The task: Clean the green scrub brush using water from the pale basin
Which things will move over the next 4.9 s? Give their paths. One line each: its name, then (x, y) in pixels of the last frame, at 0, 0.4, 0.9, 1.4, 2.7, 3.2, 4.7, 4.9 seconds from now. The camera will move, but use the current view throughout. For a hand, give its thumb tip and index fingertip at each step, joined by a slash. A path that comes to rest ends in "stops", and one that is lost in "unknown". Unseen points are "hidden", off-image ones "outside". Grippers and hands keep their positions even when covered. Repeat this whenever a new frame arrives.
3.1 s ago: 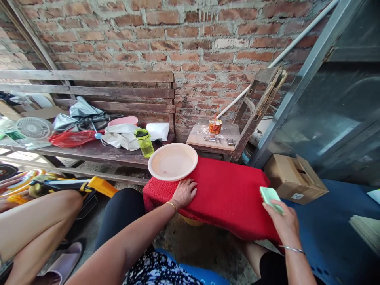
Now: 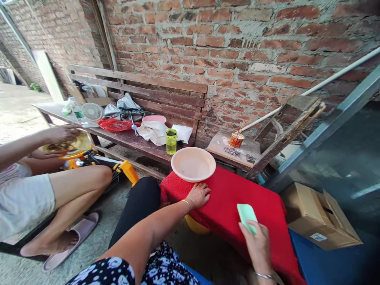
green scrub brush: (248, 219) (258, 223) (235, 215) (311, 257) (239, 220) (263, 219) hidden (236, 183)
right hand: (243, 222)/(246, 223) (251, 226)/(255, 227) (233, 220)/(236, 219) (296, 248)/(303, 255) (235, 225)/(239, 222) (256, 222)/(261, 224) unknown

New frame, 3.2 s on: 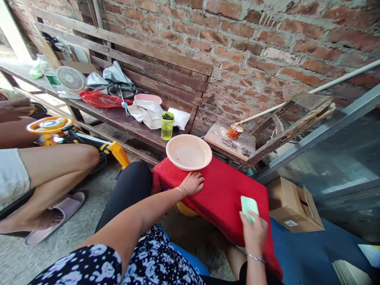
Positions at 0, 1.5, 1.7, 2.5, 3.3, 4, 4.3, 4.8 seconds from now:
green scrub brush: (250, 210) hidden (229, 175) (261, 193) (271, 214) (258, 219) (237, 209) (247, 220)
left hand: (203, 184)/(203, 182) (204, 189)/(203, 185) (204, 190)/(204, 185) (202, 190)/(205, 185) (199, 191)/(203, 187) (190, 191)/(195, 187) unknown

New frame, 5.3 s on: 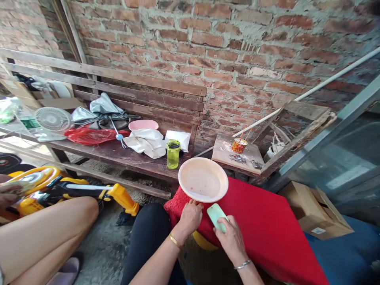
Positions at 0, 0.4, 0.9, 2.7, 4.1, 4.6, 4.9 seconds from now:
green scrub brush: (218, 218) (266, 235) (271, 242) (268, 220) hidden (232, 198) (280, 212)
left hand: (200, 211)/(203, 210) (207, 214)/(208, 214) (212, 214)/(214, 212) (211, 212)/(214, 208) (208, 212)/(213, 209) stops
right hand: (219, 226)/(219, 223) (260, 237)/(262, 237) (268, 250)/(271, 248) (263, 221)/(267, 225) unknown

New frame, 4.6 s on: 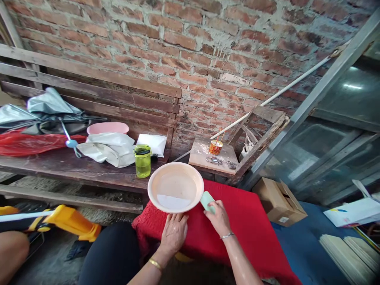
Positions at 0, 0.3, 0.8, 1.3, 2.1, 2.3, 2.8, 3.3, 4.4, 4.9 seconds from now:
green scrub brush: (208, 203) (252, 209) (280, 252) (277, 248) (284, 251) (237, 235) (289, 253) (288, 256) (257, 232) (251, 230)
right hand: (207, 210)/(207, 206) (249, 212)/(251, 214) (275, 254)/(277, 255) (272, 249)/(277, 252) (276, 251)/(281, 249) (235, 244)/(235, 234) (283, 251)/(286, 249) (288, 254)/(285, 254) (252, 240)/(252, 232) (248, 236)/(247, 229)

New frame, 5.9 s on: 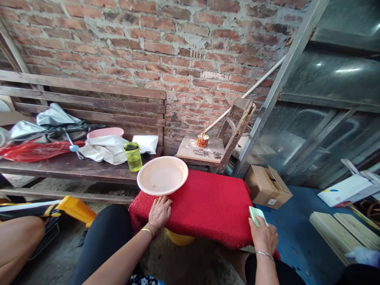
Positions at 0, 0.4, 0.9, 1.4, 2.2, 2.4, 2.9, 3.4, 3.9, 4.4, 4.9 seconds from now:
green scrub brush: (258, 217) (219, 207) (232, 207) (214, 208) (216, 205) (248, 210) (211, 204) (216, 204) (236, 206) (231, 206) (229, 206)
right hand: (252, 218)/(256, 217) (220, 215)/(218, 208) (230, 212)/(231, 208) (215, 216)/(214, 210) (216, 212)/(216, 207) (243, 213)/(246, 212) (211, 212)/(211, 207) (215, 211)/(216, 207) (232, 208)/(234, 208) (227, 207)/(229, 208) (225, 208)/(227, 209)

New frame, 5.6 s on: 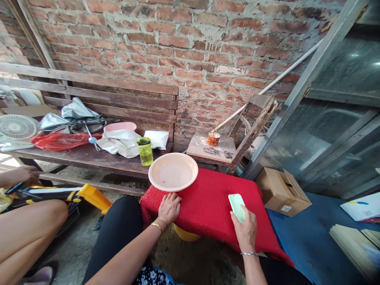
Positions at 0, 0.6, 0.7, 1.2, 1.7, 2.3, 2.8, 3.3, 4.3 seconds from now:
green scrub brush: (237, 208) (233, 211) (233, 211) (235, 210) (244, 211) (246, 212) (246, 213) (244, 213) (240, 213)
right hand: (232, 211)/(239, 205) (238, 212)/(238, 209) (239, 213)/(238, 210) (229, 212)/(233, 209) (238, 212)/(242, 211) (241, 211)/(244, 211) (248, 213)/(248, 210) (250, 211)/(243, 211) (244, 211)/(241, 211)

